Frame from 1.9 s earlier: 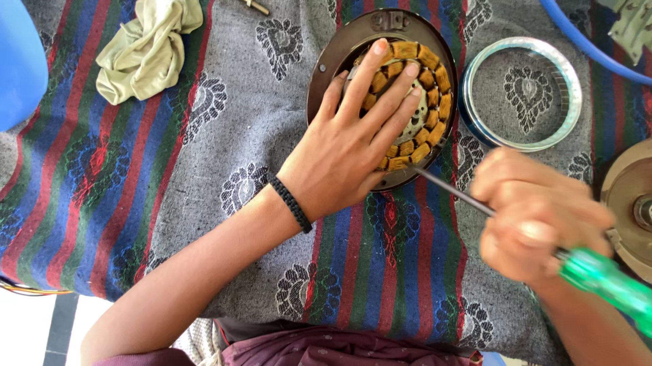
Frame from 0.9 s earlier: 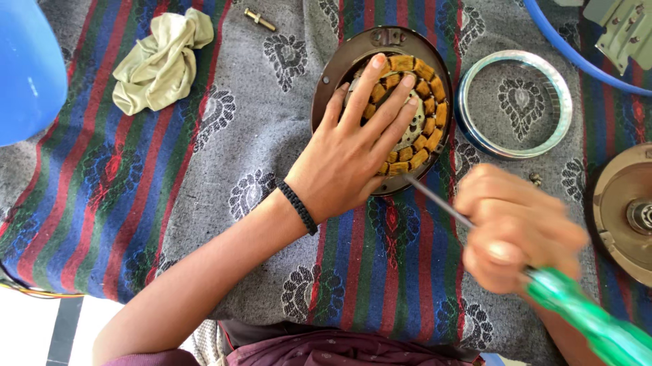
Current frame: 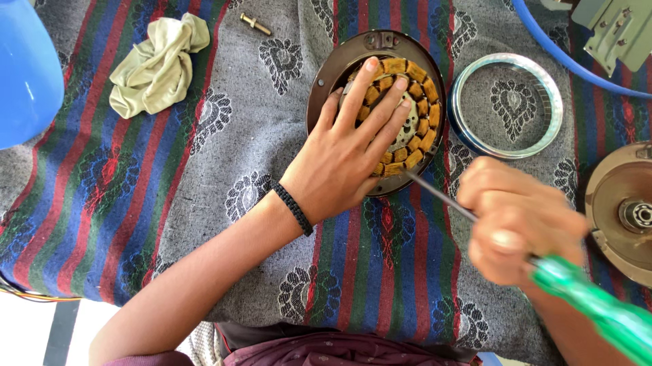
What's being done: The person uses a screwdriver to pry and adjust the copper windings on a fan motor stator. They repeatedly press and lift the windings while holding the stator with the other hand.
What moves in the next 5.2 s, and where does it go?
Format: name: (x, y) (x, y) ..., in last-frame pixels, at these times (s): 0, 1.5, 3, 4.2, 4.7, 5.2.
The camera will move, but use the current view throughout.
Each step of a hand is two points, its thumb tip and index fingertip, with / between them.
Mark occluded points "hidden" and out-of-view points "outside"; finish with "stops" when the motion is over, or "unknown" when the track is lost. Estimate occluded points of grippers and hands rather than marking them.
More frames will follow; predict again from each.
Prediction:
green-handled screwdriver: (530, 260) (516, 235) (562, 182) (555, 163) (516, 196) (534, 190)
left hand: (374, 181)/(406, 103) (378, 183)/(412, 105) (397, 185)/(407, 133) (391, 187)/(413, 121) (376, 165)/(415, 117) (391, 179)/(389, 155)
right hand: (468, 225)/(477, 229) (495, 206)/(484, 218) (526, 148)/(512, 174) (571, 149)/(532, 124) (642, 186)/(568, 221) (568, 242)/(613, 229)

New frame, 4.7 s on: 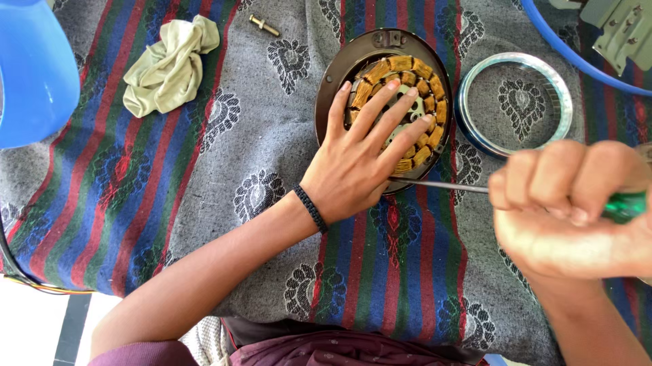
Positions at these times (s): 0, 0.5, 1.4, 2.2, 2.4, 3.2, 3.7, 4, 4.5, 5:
green-handled screwdriver: (530, 194) (548, 189) (547, 190) (537, 194) (534, 205) (535, 194) (533, 181) (530, 186) (526, 213) (549, 235)
left hand: (386, 164)/(426, 115) (401, 178)/(399, 154) (404, 173)/(395, 162) (390, 178)/(389, 170) (386, 182)/(394, 161) (379, 174)/(417, 114) (379, 176)/(400, 119) (376, 176)/(405, 112) (371, 174)/(401, 122) (377, 173)/(389, 140)
right hand: outside/(584, 220) (584, 242)/(633, 229) outside/(609, 224) (651, 236)/(607, 230) (638, 254)/(592, 240) outside/(602, 230) outside/(585, 212) outside/(572, 215) (625, 236)/(550, 250) (572, 241)/(545, 257)

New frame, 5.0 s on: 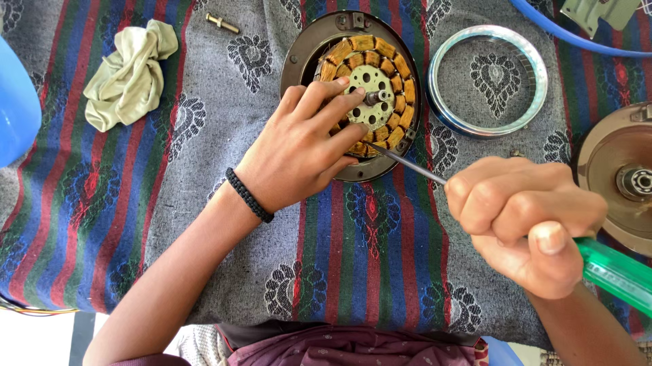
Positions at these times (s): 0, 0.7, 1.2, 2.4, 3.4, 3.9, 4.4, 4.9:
green-handled screwdriver: (520, 222) (526, 230) (501, 222) (402, 241) (490, 186) (492, 126) (491, 207) (478, 113)
left hand: (354, 166)/(361, 131) (351, 164)/(356, 129) (352, 163)/(357, 126) (360, 168)/(366, 135) (345, 157)/(363, 131) (343, 171)/(356, 143) stops
right hand: (538, 229)/(521, 243) (531, 254)/(519, 252) (508, 251)/(511, 247) (371, 308)/(417, 307) (575, 228)/(541, 238) (607, 74)/(581, 127) (533, 241)/(531, 242) (561, 59)/(557, 122)

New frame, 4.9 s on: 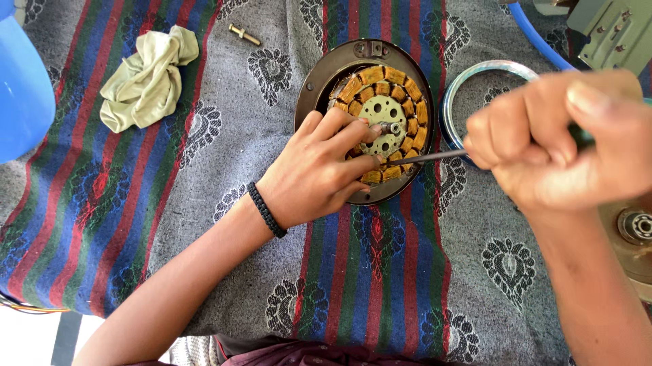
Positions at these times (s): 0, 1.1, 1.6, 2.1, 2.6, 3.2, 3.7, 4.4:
green-handled screwdriver: (499, 148) (398, 267) (481, 291) (579, 267) (642, 238) (556, 219) (535, 225) (508, 223)
copper-wound fan motor stator in brown housing: (368, 121) (376, 114) (370, 112) (416, 122) (393, 123) (380, 122) (370, 135) (376, 115)
left hand: (360, 194)/(376, 163) (368, 188)/(381, 157) (355, 173)/(372, 145) (397, 172)/(416, 146) (368, 171)/(378, 149) (366, 174)/(377, 135) (374, 187)/(373, 168) (347, 149)/(347, 111)
right hand: (587, 110)/(574, 165) (356, 321)/(402, 306) (463, 305)/(457, 306) (599, 250)/(556, 262) outside/(602, 246) (619, 197)/(570, 237) (576, 208)/(541, 242) (610, 233)/(560, 253)

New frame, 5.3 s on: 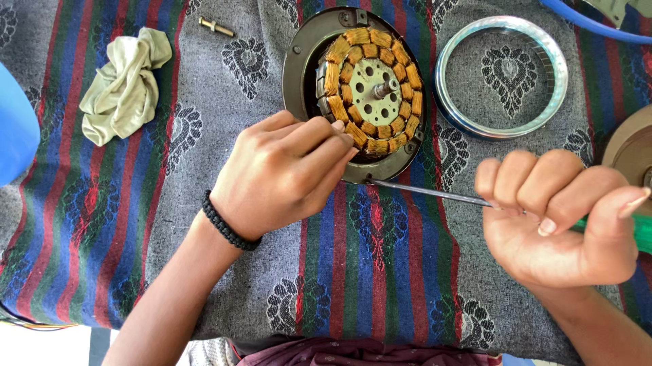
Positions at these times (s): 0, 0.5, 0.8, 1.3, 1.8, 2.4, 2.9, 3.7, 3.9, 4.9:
green-handled screwdriver: (520, 209) (520, 207) (516, 214) (512, 220) (496, 192) (379, 184) (501, 265) (471, 318) (468, 324) (542, 247)
copper-wound fan motor stator in brown housing: (358, 94) (350, 99) (349, 101) (347, 102) (348, 114) (352, 112) (364, 136) (383, 120) (381, 115) (372, 116)
left hand: (347, 155)/(340, 150) (344, 161)/(338, 155) (340, 161)/(335, 153) (339, 164)/(333, 157) (291, 79)/(282, 46) (297, 85)/(293, 51) (459, 341)/(510, 241) (333, 65)/(317, 23) (315, 61)/(322, 51) (305, 76)/(312, 71)
right hand: (643, 191)/(557, 232) (641, 197)/(568, 228) (624, 200)/(552, 234) (594, 211)/(538, 241) (532, 174)/(539, 207) (324, 236)/(379, 204) (420, 289)/(413, 250) (450, 306)/(453, 300) (443, 309)/(447, 303) (584, 269)/(607, 231)

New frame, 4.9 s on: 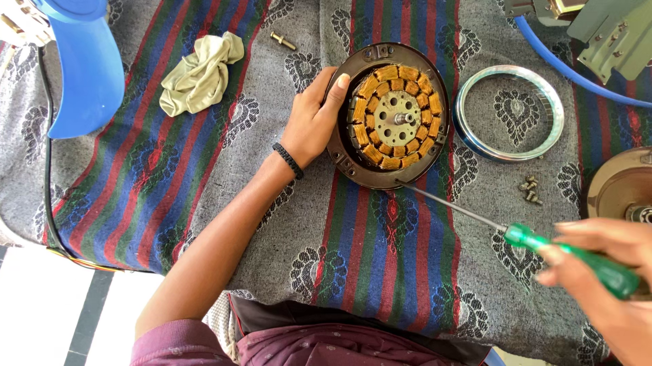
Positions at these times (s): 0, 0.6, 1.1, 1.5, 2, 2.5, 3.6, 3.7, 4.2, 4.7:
green-handled screwdriver: (514, 235) (485, 241) (479, 275) (434, 265) (475, 284) (494, 280) (571, 102) (537, 105) (488, 122) (488, 130)
copper-wound fan motor stator in brown housing: (389, 116) (391, 115) (403, 108) (396, 98) (379, 103) (387, 118) (391, 112) stops
left hand: (344, 77)/(345, 80) (349, 61)/(355, 48) (381, 44)/(385, 37) (359, 41)/(367, 37) (338, 55)/(347, 47) (363, 55)/(375, 46) (366, 49)/(378, 37) stops
right hand: (546, 250)/(563, 222) (485, 269)/(491, 227) (480, 297)/(494, 270) (439, 285)/(452, 259) (478, 305)/(494, 280) (508, 305)/(536, 291) outside outside outside/(629, 147) (543, 138)/(608, 172)

